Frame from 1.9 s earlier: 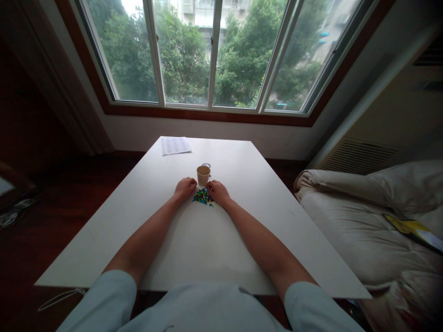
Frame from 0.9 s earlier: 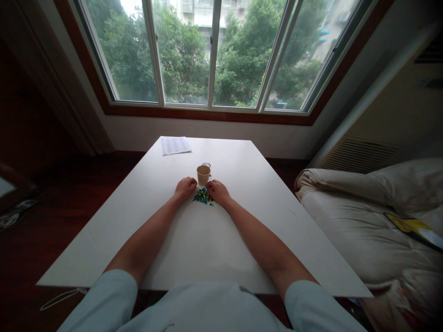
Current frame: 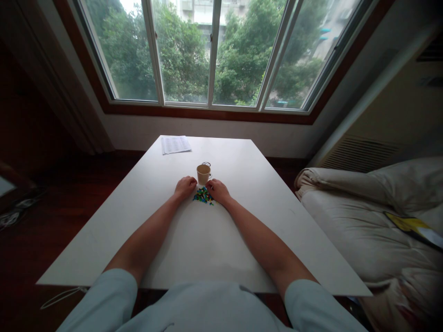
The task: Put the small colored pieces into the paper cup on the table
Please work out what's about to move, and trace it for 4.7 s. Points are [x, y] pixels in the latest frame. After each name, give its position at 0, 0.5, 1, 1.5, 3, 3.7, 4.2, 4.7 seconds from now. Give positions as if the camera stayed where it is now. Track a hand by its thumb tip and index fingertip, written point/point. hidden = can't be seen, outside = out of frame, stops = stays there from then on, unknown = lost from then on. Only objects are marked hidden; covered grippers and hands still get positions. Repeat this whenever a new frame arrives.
left hand: [195, 183]/[196, 185] [196, 183]/[196, 184] [196, 183]/[197, 185] [196, 183]/[196, 184] [203, 192]/[204, 190] stops
right hand: [209, 186]/[207, 187] [209, 187]/[207, 187] [209, 187]/[207, 187] [208, 187]/[208, 187] [217, 181]/[212, 180] [218, 179]/[213, 176] [213, 178]/[214, 168] [212, 180]/[214, 171]

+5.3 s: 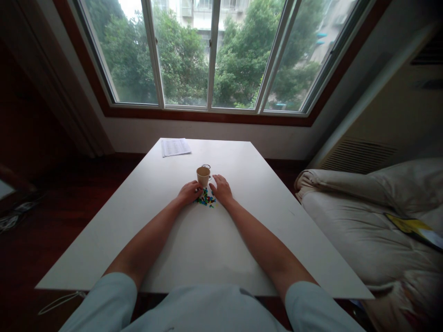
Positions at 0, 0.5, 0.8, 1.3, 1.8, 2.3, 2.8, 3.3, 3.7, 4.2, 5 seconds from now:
left hand: [202, 191]/[202, 191] [202, 191]/[203, 191] [202, 191]/[203, 191] [202, 192]/[203, 191] [200, 192]/[203, 191] [200, 192]/[203, 190] [200, 191]/[202, 191] [199, 185]/[201, 185] [201, 183]/[203, 183] [203, 183]/[206, 183] [199, 182]/[202, 182]
right hand: [211, 183]/[213, 175] [212, 180]/[210, 171] [207, 184]/[205, 173] [212, 181]/[210, 178] [212, 184]/[212, 187] [209, 193]/[211, 191] stops

